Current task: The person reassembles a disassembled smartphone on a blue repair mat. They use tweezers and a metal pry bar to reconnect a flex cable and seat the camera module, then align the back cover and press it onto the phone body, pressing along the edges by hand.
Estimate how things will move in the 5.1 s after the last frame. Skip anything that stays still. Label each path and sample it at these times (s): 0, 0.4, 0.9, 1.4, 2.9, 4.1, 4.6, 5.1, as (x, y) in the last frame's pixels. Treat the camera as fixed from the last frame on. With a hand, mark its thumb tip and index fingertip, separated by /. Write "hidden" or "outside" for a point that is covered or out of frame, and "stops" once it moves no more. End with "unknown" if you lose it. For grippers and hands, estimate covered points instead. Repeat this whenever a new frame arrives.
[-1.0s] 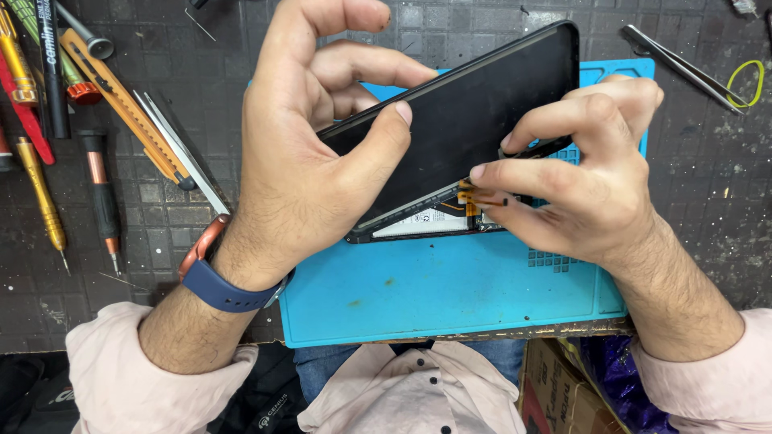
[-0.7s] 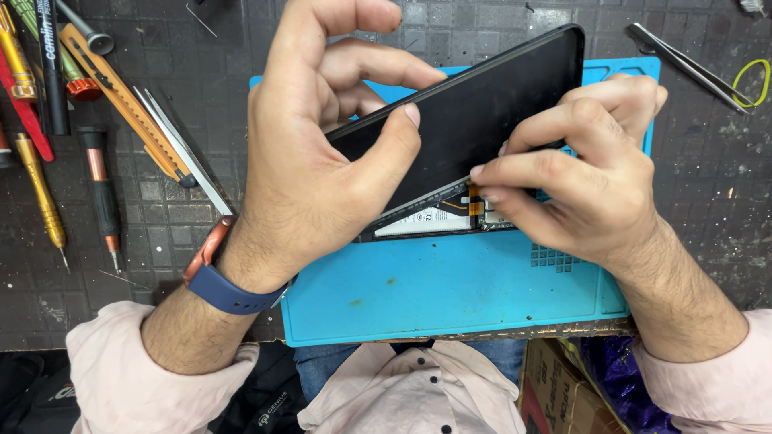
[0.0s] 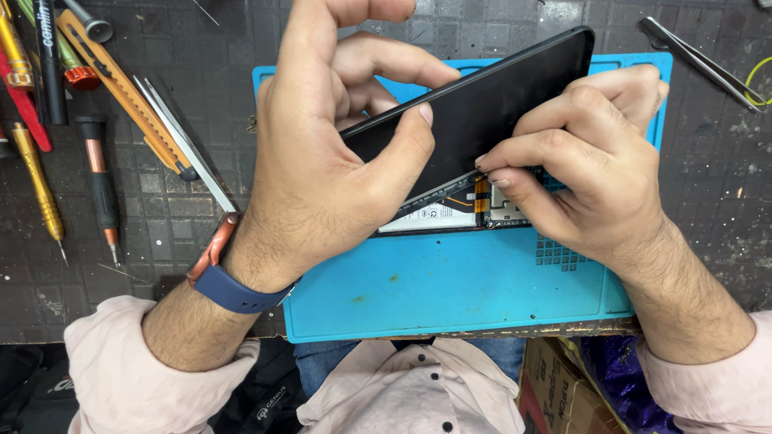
left hand: (414, 105)/(385, 13) (421, 104)/(378, 6) (415, 110)/outside (421, 109)/outside (413, 104)/outside (390, 101)/(364, 10) (391, 110)/(367, 31) (391, 105)/(362, 24)
right hand: (486, 168)/(497, 163) (486, 173)/(487, 164) (491, 179)/(496, 163) (499, 175)/(498, 162) (505, 171)/(499, 168) (511, 172)/(515, 176) (503, 171)/(504, 180) (499, 181)/(509, 173)

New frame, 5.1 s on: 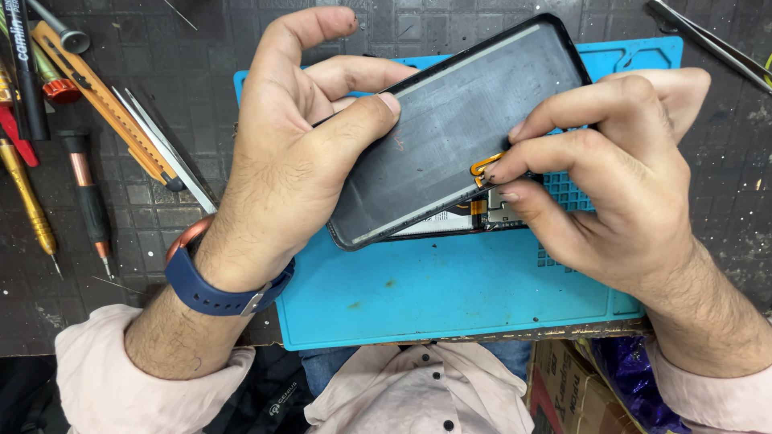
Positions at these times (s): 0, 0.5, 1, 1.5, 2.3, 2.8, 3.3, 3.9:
black phone back cover: (458, 130) (463, 112) (456, 123) (479, 100) (469, 122) (473, 121) (471, 119) (461, 123)
left hand: (383, 104)/(350, 19) (383, 90)/outside (392, 97)/outside (405, 96)/outside (454, 166)/(412, 130) (464, 166)/(418, 131) (460, 172)/(421, 128) (441, 154)/(417, 94)
right hand: (499, 179)/(509, 170) (511, 170)/(527, 156) (502, 186)/(509, 180) (511, 157)/(516, 161) (500, 171)/(498, 167) (498, 172)/(501, 169) (494, 179)/(488, 178) (491, 175)/(481, 178)

